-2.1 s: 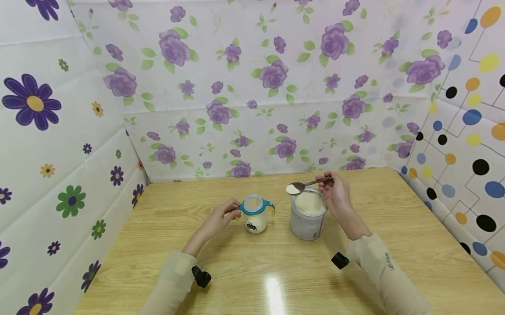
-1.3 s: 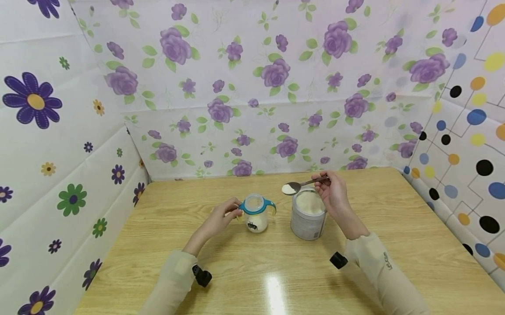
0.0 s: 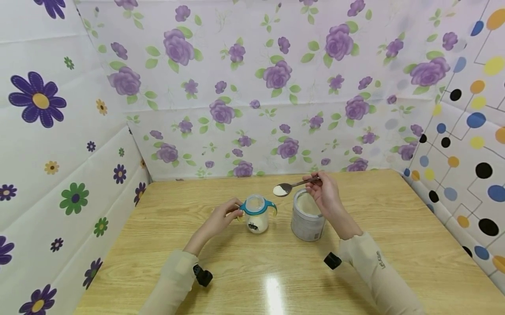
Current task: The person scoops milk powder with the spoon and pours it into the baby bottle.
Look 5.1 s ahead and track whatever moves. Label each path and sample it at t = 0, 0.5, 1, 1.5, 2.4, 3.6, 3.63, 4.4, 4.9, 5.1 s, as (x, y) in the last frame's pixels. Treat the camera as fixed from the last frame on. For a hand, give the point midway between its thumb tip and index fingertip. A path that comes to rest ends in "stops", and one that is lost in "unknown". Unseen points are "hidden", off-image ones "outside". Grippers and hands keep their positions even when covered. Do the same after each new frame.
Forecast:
dark brown spoon: (297, 185) (291, 185) (287, 187) (282, 188) (274, 190) (266, 194) (266, 195) (259, 203) stops
right hand: (310, 172) (306, 173) (301, 175) (297, 175) (288, 176) (268, 184) (267, 184) (259, 201) (261, 198) (261, 197)

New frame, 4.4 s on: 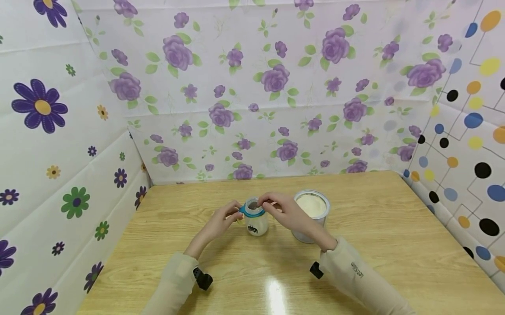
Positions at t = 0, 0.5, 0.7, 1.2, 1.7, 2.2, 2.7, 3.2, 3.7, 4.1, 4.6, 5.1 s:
dark brown spoon: (258, 205) (259, 205) (260, 205) (261, 202) (262, 200) (264, 197) (266, 195) (267, 195) (270, 194) (275, 191) (281, 192) (286, 193)
right hand: (258, 203) (259, 200) (260, 199) (263, 196) (266, 193) (272, 187) (273, 184) (274, 184) (278, 183) (285, 180) (294, 179) (298, 178)

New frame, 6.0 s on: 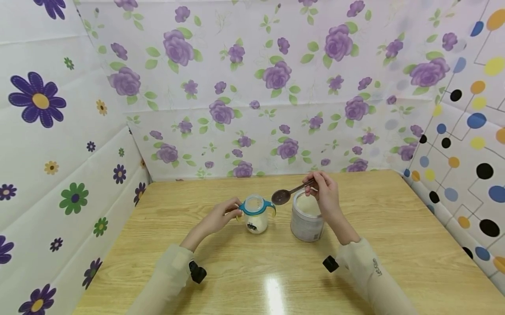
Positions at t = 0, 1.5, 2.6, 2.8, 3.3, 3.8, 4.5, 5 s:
dark brown spoon: (294, 191) (307, 191) (318, 191) (320, 193) (322, 193) (322, 194) (319, 202) (319, 197)
right hand: (307, 174) (320, 173) (331, 172) (331, 172) (330, 173) (328, 176) (319, 181) (326, 182)

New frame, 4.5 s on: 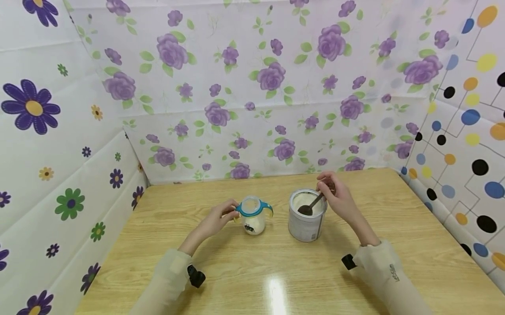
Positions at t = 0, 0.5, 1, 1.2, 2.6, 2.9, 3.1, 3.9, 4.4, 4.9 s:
dark brown spoon: (315, 202) (315, 197) (318, 194) (316, 198) (316, 197) (318, 195) (317, 195) (316, 190) (313, 188) (311, 187)
right hand: (314, 181) (322, 182) (325, 183) (321, 187) (327, 183) (330, 183) (331, 182) (329, 179) (327, 176) (325, 176)

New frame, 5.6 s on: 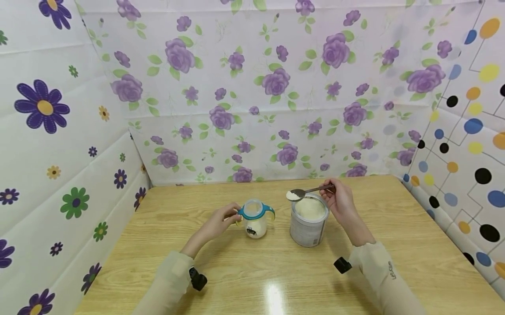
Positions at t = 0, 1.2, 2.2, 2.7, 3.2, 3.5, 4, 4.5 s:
dark brown spoon: (309, 191) (302, 192) (295, 192) (293, 193) (289, 194) (286, 194) (284, 194) (281, 195)
right hand: (324, 180) (316, 180) (308, 181) (304, 182) (301, 182) (298, 183) (296, 183) (293, 183)

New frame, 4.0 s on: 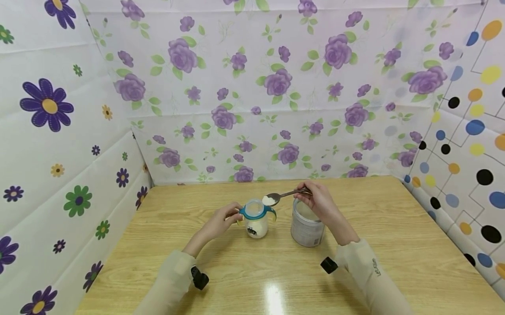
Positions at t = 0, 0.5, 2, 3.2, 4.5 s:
dark brown spoon: (286, 194) (283, 195) (272, 197) (268, 198) (263, 205)
right hand: (297, 183) (295, 183) (282, 187) (272, 190) (263, 202)

